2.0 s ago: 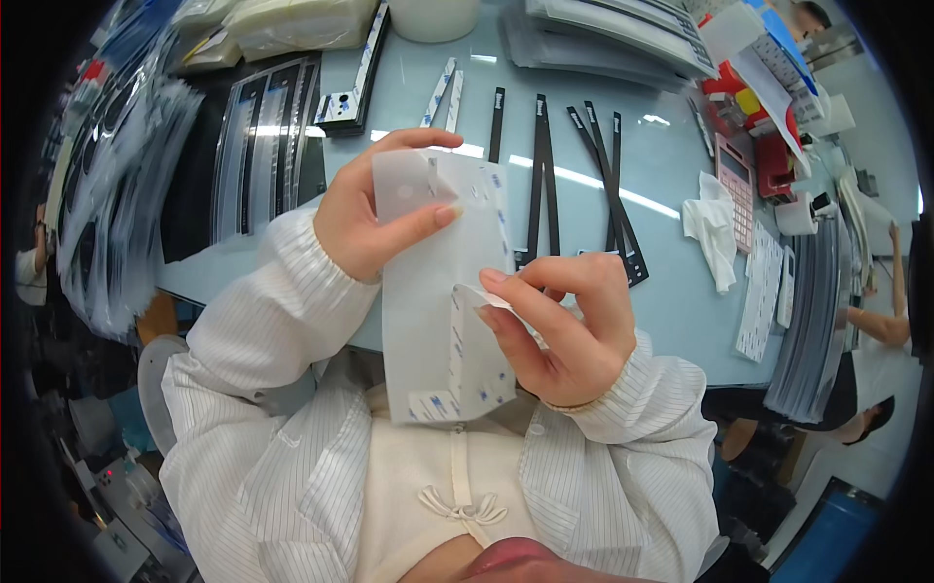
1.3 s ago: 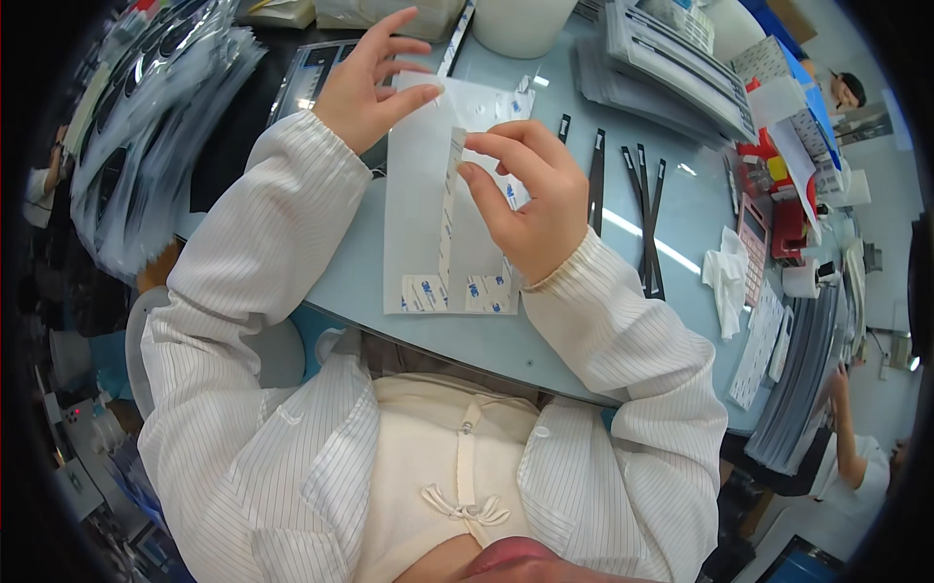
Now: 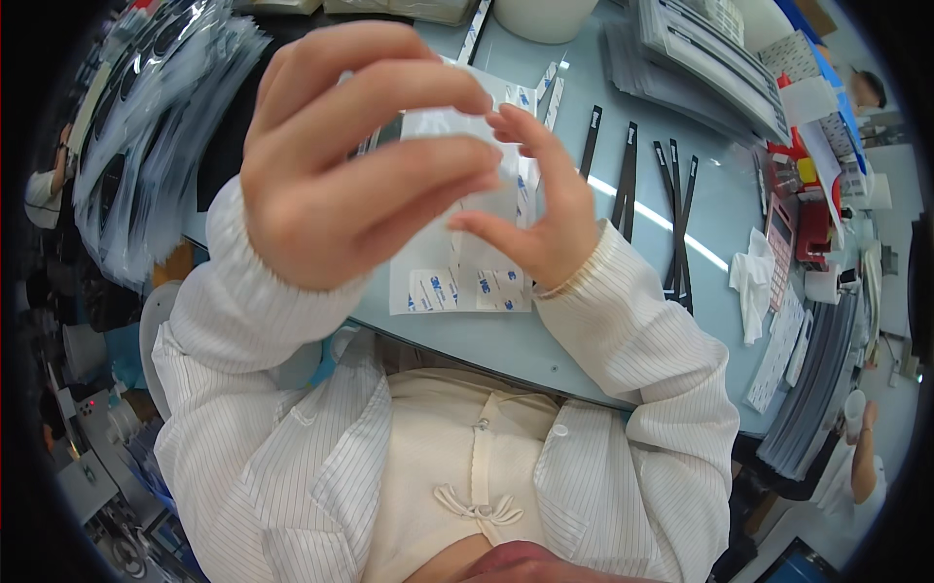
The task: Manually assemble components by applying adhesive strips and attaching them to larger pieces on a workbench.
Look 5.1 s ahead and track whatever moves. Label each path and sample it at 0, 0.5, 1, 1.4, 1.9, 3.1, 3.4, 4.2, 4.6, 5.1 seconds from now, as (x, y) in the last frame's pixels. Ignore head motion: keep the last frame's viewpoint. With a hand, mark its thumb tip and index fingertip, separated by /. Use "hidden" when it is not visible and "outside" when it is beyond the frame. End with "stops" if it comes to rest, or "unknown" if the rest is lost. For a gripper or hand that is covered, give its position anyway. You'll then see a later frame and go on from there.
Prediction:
translucent release backing sheet: (438, 245) (438, 214) (446, 179) (462, 179) (470, 171) (489, 166) (495, 161) (486, 174) (419, 136) (413, 141)
white L-shaped 3M adhesive strip: (457, 248) (459, 219) (464, 213) (475, 208) (490, 202) (518, 181) (553, 186) (633, 206) (644, 197) (583, 200)
left hand: (451, 178)/(465, 145) (466, 148)/(473, 118) (408, 136)/(375, 79) (461, 207)/(453, 160) (461, 194)/(455, 155) (472, 223)/(467, 166) (466, 220)/(466, 158) (450, 219)/(450, 154) (339, 163)/(316, 100) (440, 301)/(449, 282)
right hand: (452, 236)/(508, 109) (483, 188)/(494, 164) (492, 186)/(498, 166) (519, 189)/(529, 172) (507, 228)/(526, 182) (514, 234)/(570, 153) (532, 247)/(631, 151) (603, 243)/(751, 163) (619, 234)/(735, 145) (558, 255)/(672, 132)

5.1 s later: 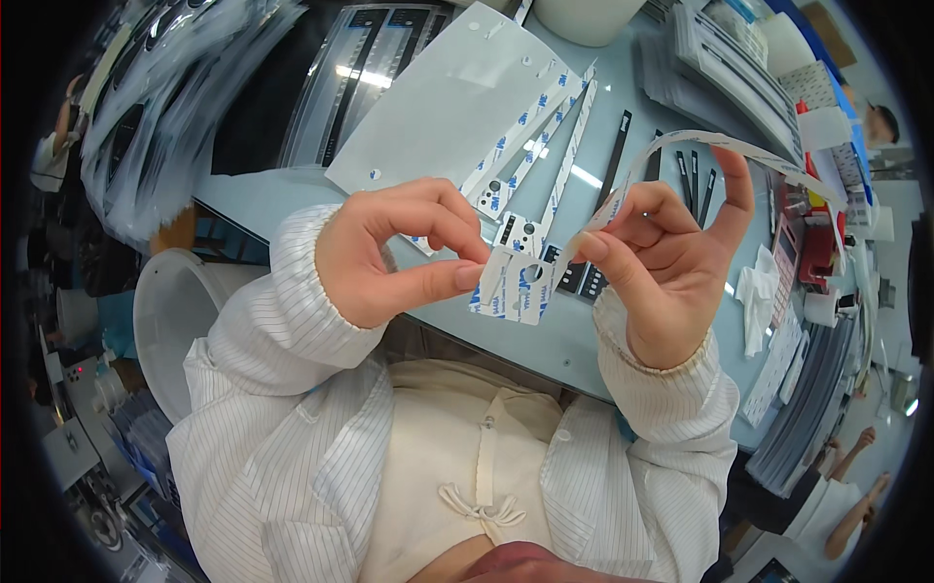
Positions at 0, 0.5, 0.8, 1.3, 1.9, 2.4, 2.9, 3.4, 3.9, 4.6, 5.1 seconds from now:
translucent release backing sheet: (450, 117) (450, 117) (450, 117) (450, 117) (450, 117) (450, 117) (450, 117) (450, 117) (450, 117) (476, 149) (487, 143)
white L-shaped 3M adhesive strip: (620, 192) (627, 202) (628, 207) (629, 207) (627, 206) (645, 199) (650, 207) (651, 203) (655, 199) (652, 199) (662, 188)
small white adhesive cutout scrap: hidden hidden hidden hidden (497, 284) (489, 263) (477, 215) (468, 202) (445, 174) (423, 149) hidden
left hand: (467, 281)/(478, 262) (467, 302)/(476, 290) (474, 304)/(481, 293) (468, 252)/(499, 223) (473, 285)/(491, 263) (441, 267)/(452, 254) (435, 233)/(442, 219) (422, 214)/(430, 203) (422, 182)/(426, 174) (383, 162)/(394, 146) (416, 169)/(409, 162)
right hand: (590, 245)/(706, 139) (590, 246)/(733, 147) (592, 251)/(736, 153) (600, 250)/(733, 154) (596, 245)/(720, 154) (620, 230)/(741, 155) (628, 223)/(761, 172) (627, 217)/(747, 172) (660, 209)/(751, 171) (663, 209)/(682, 165) (691, 200)/(639, 163)

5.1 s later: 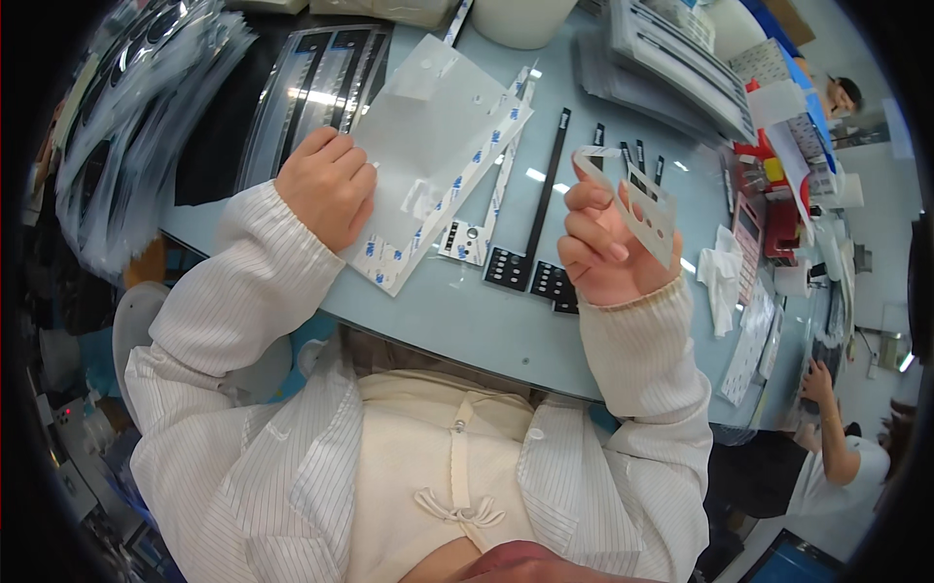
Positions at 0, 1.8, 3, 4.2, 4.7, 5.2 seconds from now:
white L-shaped 3M adhesive strip: (601, 178) (478, 365) (485, 364) (489, 361) (532, 340) (609, 272)
left hand: (365, 185)/(358, 179) (397, 292)/(410, 286) (407, 290)/(429, 285) (428, 291)/(448, 275) (436, 282)/(454, 244) (455, 278)/(456, 267)
right hand: (631, 186)/(577, 156) (497, 403)/(490, 427) (499, 399)/(487, 420) (504, 396)/(489, 412) (525, 379)/(546, 365) (602, 285)/(737, 202)

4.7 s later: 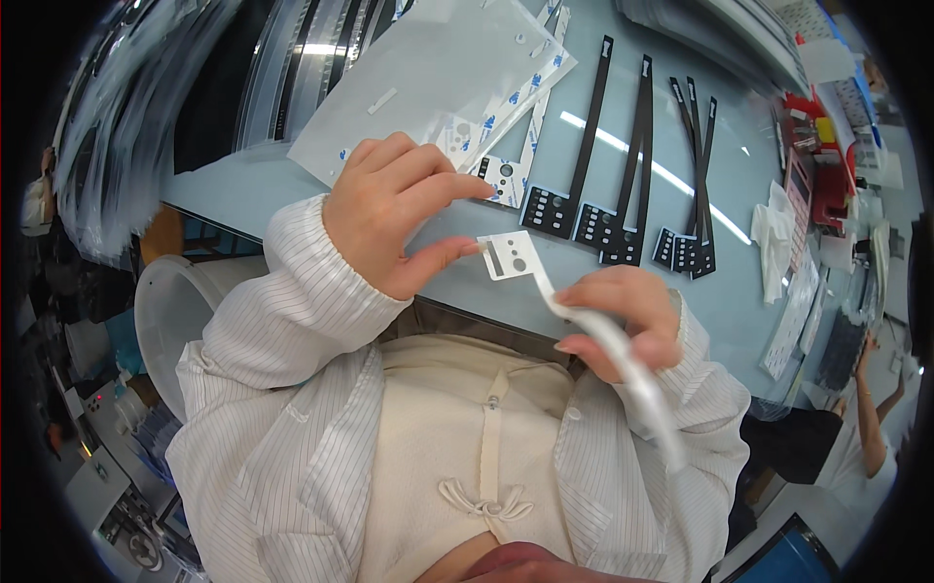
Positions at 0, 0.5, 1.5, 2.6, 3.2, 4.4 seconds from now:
white L-shaped 3M adhesive strip: (569, 312) (662, 236) (665, 263) (658, 262) (655, 246) (671, 212)
left hand: (453, 241)/(473, 197) (476, 239)/(478, 226) (520, 312)/(525, 264) (498, 299)/(509, 271) (493, 283)/(504, 256) (500, 264)/(529, 221)
right hand: (557, 352)/(591, 352) (654, 252)/(805, 173) (670, 267)/(837, 212) (664, 265)/(832, 226) (657, 248)/(816, 190) (677, 213)/(784, 160)

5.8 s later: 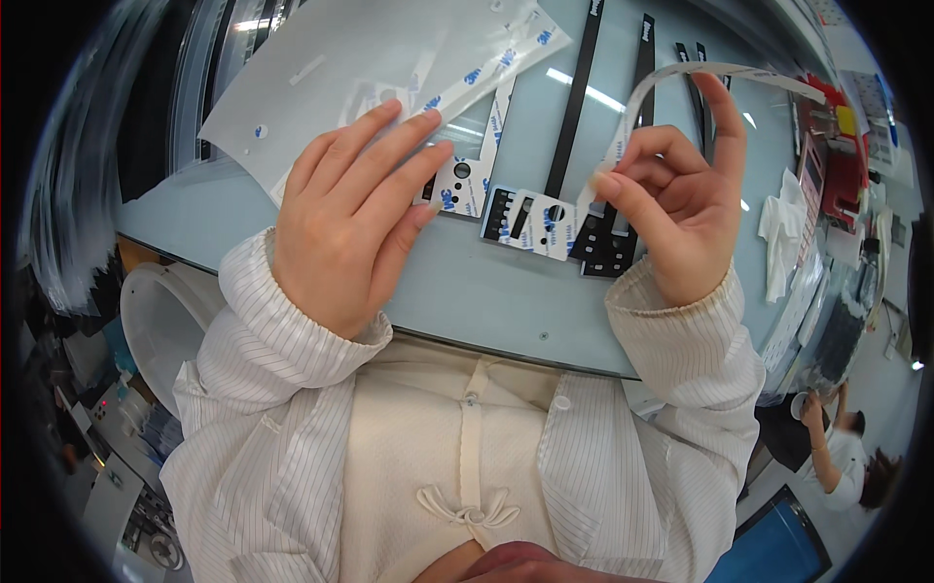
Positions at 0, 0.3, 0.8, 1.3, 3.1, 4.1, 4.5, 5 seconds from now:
left hand: (408, 203)/(437, 153) (428, 241)/(440, 203) (448, 298)/(454, 282) (445, 291)/(453, 281) (449, 286)/(460, 272) (448, 273)/(473, 256) (447, 279)/(473, 263) (482, 284)/(505, 266)
right hand: (608, 183)/(690, 78) (589, 181)/(667, 77) (590, 185)/(670, 79) (590, 184)/(670, 79) (593, 182)/(673, 80) (596, 178)/(675, 81) unknown

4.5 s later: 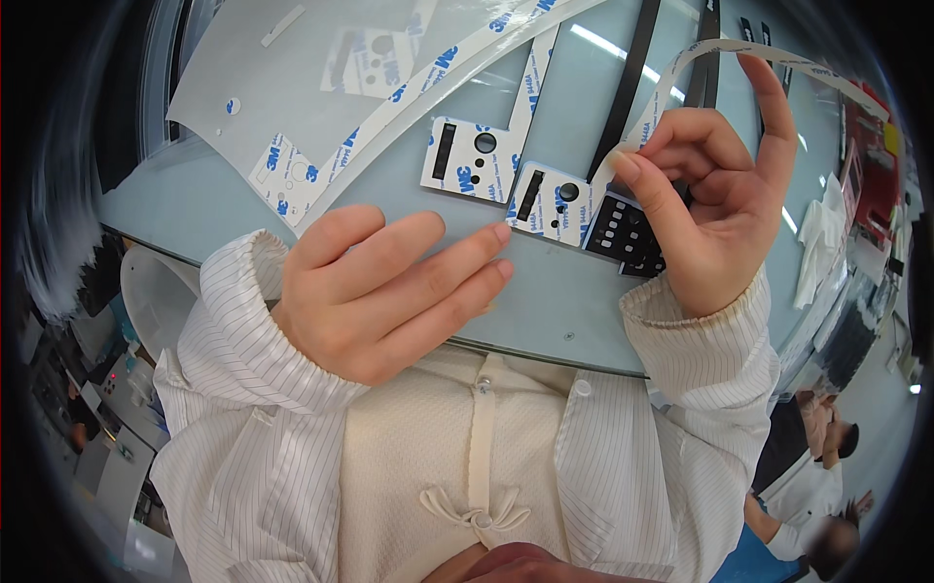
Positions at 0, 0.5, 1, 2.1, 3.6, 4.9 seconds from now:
white L-shaped 3M adhesive strip: (644, 125) (662, 133) (670, 134) (664, 139) (651, 142) (667, 121)
left hand: (444, 273)/(476, 257) (487, 279)/(515, 259) (481, 274)/(523, 255) (503, 291)/(531, 235) (535, 325)/(576, 225) (546, 277)/(570, 259)

